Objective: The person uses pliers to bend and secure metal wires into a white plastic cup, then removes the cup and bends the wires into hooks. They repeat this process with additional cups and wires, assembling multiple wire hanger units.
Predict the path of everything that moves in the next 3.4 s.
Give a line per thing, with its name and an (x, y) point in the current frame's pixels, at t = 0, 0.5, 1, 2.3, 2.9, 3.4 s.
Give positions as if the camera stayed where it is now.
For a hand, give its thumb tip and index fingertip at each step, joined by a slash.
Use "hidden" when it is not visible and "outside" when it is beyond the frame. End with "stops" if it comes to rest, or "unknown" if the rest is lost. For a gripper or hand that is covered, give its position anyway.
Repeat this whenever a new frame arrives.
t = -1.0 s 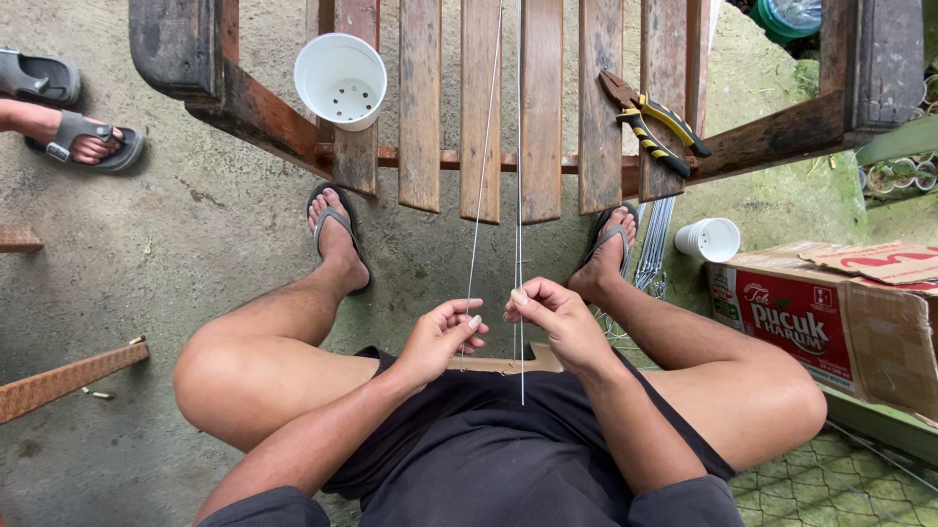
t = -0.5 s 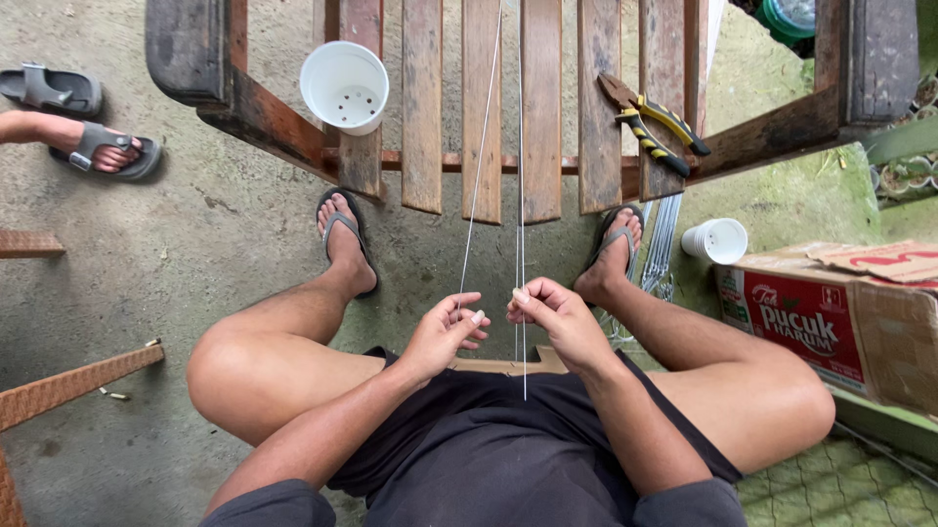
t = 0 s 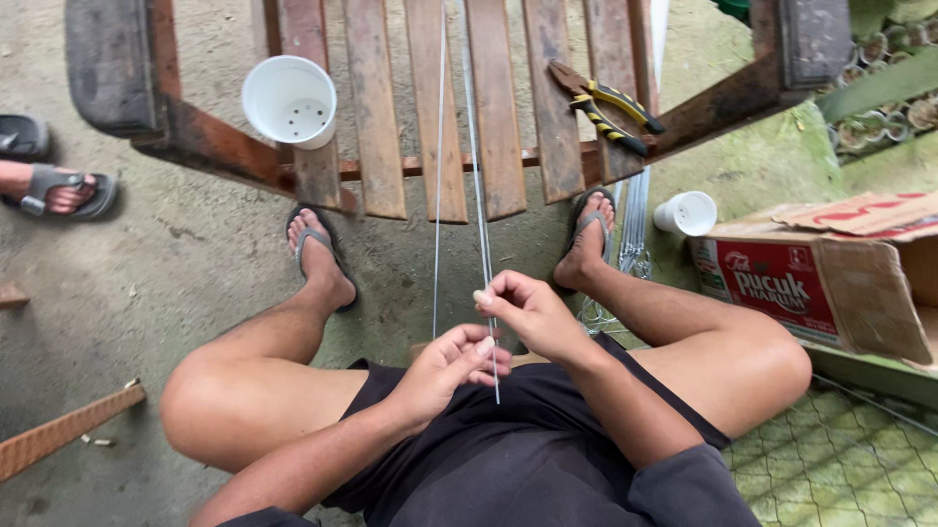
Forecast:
pliers with yellow and black handles: (598, 104) (598, 104) (592, 94) (557, 412) stops
pair of straight metal wires: (481, 205) (484, 208) (483, 222) (490, 296) stops
left hand: (482, 344)/(496, 337) (495, 359)/(518, 354) (492, 359)/(517, 354) (490, 383)/(499, 389) stops
right hand: (483, 299)/(487, 305) (583, 144)/(624, 99) (595, 117)/(623, 66) (585, 439)/(581, 418) stops

